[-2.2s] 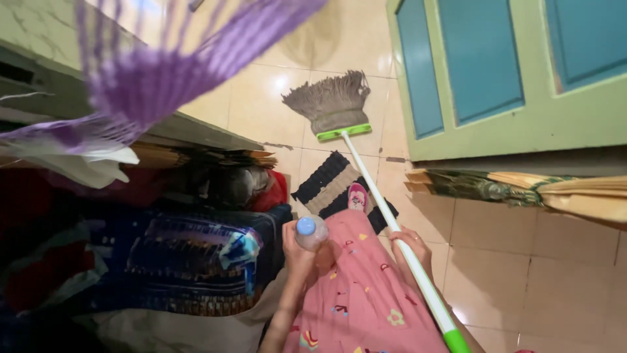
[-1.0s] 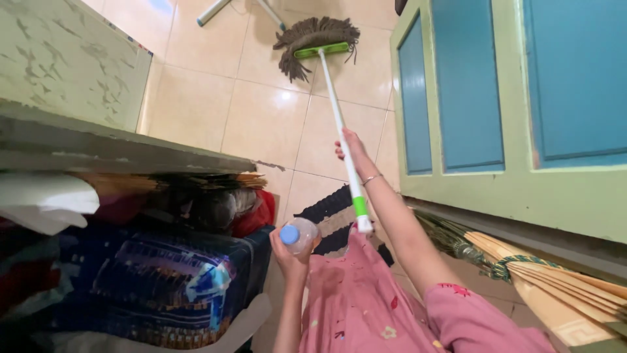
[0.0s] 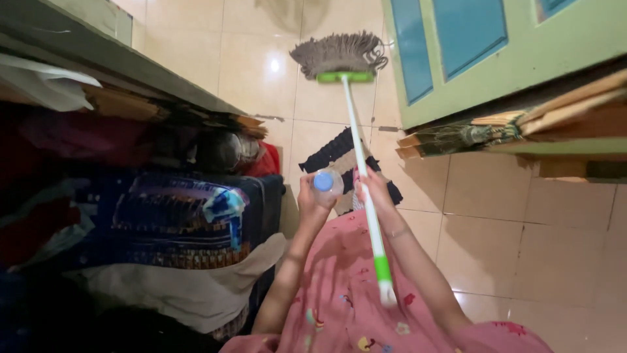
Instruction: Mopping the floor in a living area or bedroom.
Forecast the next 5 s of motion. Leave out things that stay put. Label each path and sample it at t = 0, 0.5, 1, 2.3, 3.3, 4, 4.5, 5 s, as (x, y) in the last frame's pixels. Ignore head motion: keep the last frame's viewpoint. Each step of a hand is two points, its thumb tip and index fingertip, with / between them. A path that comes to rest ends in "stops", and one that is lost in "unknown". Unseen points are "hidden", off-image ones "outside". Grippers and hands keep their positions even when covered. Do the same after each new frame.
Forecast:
string mop with white and green handle: (356, 135) (342, 31) (360, 67) (302, 83) (344, 144) (337, 115) (394, 160) (368, 52)
clear plastic bottle with blue cap: (327, 183) (312, 120) (319, 159) (321, 183) (336, 202) (328, 198) (360, 207) (336, 182)
left hand: (338, 192)/(319, 176) (327, 123)/(303, 107) (332, 163)/(314, 147) (336, 181)/(314, 172) (349, 203)/(328, 192) (341, 198)/(320, 188) (372, 210)/(358, 194) (351, 187)/(331, 174)
right hand: (361, 176)/(358, 167) (342, 51)/(344, 51) (371, 96)/(372, 95) (326, 119)/(322, 113) (396, 190)/(391, 175) (384, 161)/(378, 147) (442, 247)/(441, 232) (379, 100)/(380, 86)

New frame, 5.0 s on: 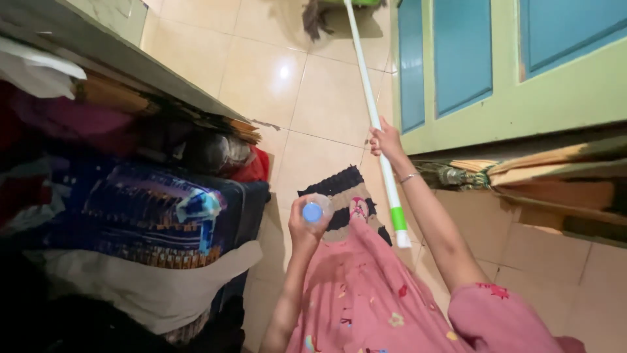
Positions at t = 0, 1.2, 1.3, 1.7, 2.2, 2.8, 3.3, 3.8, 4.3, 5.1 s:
string mop with white and green handle: (367, 88) (322, 243) (317, 234) (296, 177) (272, 58) (242, 19) (273, 76) (349, 212) (383, 321) outside
clear plastic bottle with blue cap: (315, 211) (252, 294) (247, 295) (245, 268) (245, 185) (164, 186) (201, 189) (289, 290) outside outside
left hand: (330, 217)/(312, 202) (266, 295)/(252, 283) (260, 295)/(245, 283) (259, 266)/(239, 255) (259, 187)/(240, 174) (185, 188)/(158, 172) (220, 192)/(192, 175) (305, 277)/(277, 281) outside outside
right hand: (372, 135)/(375, 121) (340, 272)/(336, 266) (337, 260)/(336, 256) (304, 173)/(294, 167) (257, 12)/(266, 37) outside/(267, 2) (301, 32)/(317, 58) (360, 180)/(385, 185) (447, 255)/(418, 261) outside

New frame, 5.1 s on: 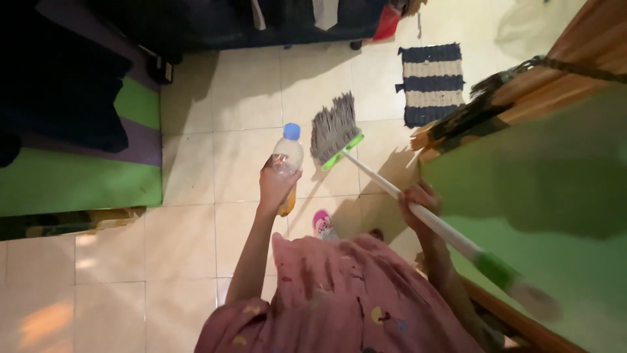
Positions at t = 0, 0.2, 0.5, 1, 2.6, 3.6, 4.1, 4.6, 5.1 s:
string mop with white and green handle: (382, 182) (399, 202) (393, 218) (386, 191) (356, 171) (328, 144) (341, 164) (340, 225) (357, 114)
clear plastic bottle with blue cap: (286, 167) (307, 155) (313, 121) (293, 75) (302, 164) (265, 217) (265, 228) (283, 269) (249, 201)
left hand: (300, 170)/(286, 157) (318, 161)/(303, 154) (326, 124)/(323, 116) (311, 77)/(300, 61) (320, 178)/(305, 161) (278, 217)/(268, 207) (276, 236)/(267, 218) (294, 279)/(287, 259) (262, 210)/(252, 194)
right hand: (399, 190)/(408, 199) (425, 211)/(432, 224) (405, 220)/(414, 229) (396, 185)/(402, 191) (370, 177)/(354, 172) (320, 172)/(322, 167) (342, 200)/(340, 204) (333, 274)/(335, 266) (351, 141)/(350, 141)

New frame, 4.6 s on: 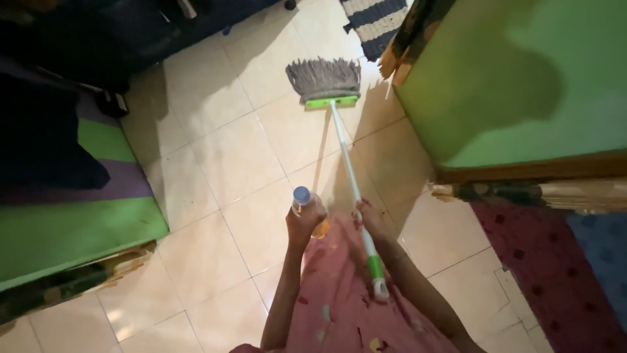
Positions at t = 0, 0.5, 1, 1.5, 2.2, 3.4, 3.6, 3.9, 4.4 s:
string mop with white and green handle: (346, 155) (319, 48) (323, 111) (346, 230) (295, 124) (328, 221) (319, 199) (277, 154) (227, 111)
clear plastic bottle with blue cap: (310, 210) (251, 163) (263, 193) (315, 255) (243, 217) (308, 260) (299, 268) (257, 248) (176, 235)
left hand: (324, 213)/(310, 200) (267, 166)/(251, 157) (279, 196)/(264, 182) (331, 260)/(319, 241) (257, 217)/(246, 206) (325, 268)/(296, 248) (316, 276)/(292, 255) (270, 254)/(244, 239) (191, 234)/(174, 226)
right hand: (359, 201)/(357, 197) (324, 77)/(324, 78) (332, 157)/(332, 152) (364, 275)/(361, 265) (310, 157)/(309, 156) (379, 278)/(376, 276) (367, 241)/(365, 238) (308, 179)/(310, 176) (242, 136)/(241, 139)

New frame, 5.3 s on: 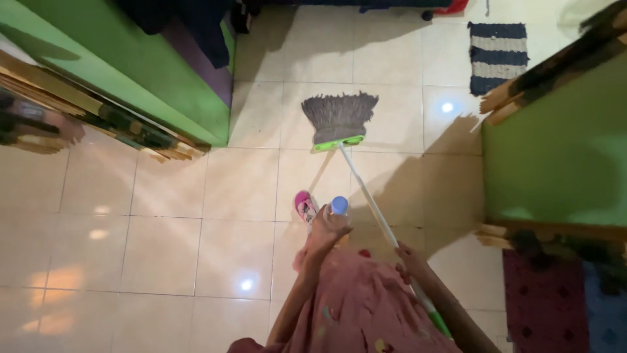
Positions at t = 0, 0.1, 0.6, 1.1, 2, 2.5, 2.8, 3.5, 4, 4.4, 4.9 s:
string mop with white and green handle: (363, 186) (359, 175) (312, 73) (317, 73) (357, 183) (302, 100) (278, 60) (323, 143) (341, 192) (312, 151) (257, 84)
clear plastic bottle with blue cap: (338, 220) (329, 211) (269, 137) (253, 154) (351, 218) (284, 181) (236, 151) (298, 197) (351, 234) (315, 209) (242, 165)
left hand: (350, 227)/(337, 207) (343, 219)/(329, 201) (283, 143)/(271, 134) (268, 157)/(253, 148) (365, 229)/(351, 210) (298, 186)/(282, 173) (251, 152)/(233, 145) (314, 201)/(295, 188) (366, 243)/(348, 226) (330, 213)/(309, 200) (257, 168)/(242, 160)
right hand: (398, 248)/(395, 239) (392, 235)/(391, 227) (320, 101)/(321, 108) (325, 114)/(325, 114) (398, 235)/(393, 228) (317, 128)/(319, 135) (289, 83)/(291, 89) (349, 187)/(348, 184) (396, 249)/(392, 243) (344, 190)/(342, 185) (271, 115)/(271, 119)

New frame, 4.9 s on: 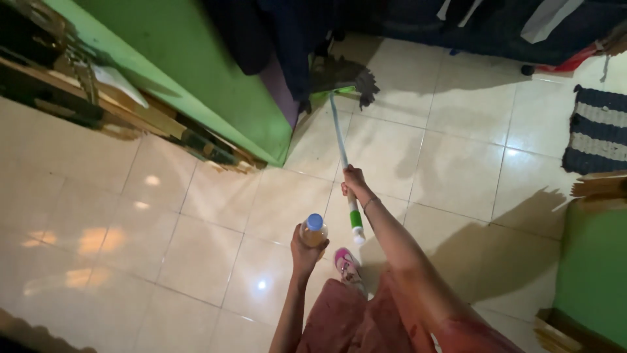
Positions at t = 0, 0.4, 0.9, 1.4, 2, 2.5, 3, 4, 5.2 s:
string mop with white and green handle: (339, 135) (373, 166) (433, 258) (408, 207) (408, 105) (450, 200) (499, 295) (502, 144) (617, 289)
clear plastic bottle with blue cap: (313, 233) (331, 258) (411, 327) (390, 287) (321, 237) (371, 271) (488, 348) (455, 204) (590, 322)
left hand: (329, 241)/(314, 227) (345, 269)/(330, 250) (427, 344)/(412, 313) (402, 301)/(384, 272) (336, 240)/(319, 228) (385, 277)/(369, 256) outside/(490, 333) (470, 217)/(456, 196) (599, 340)/(590, 312)
right hand: (346, 169)/(345, 173) (390, 206)/(388, 203) (468, 324)/(459, 311) (416, 261)/(415, 254) (415, 140)/(411, 143) (474, 261)/(466, 254) outside (490, 179)/(488, 177) outside

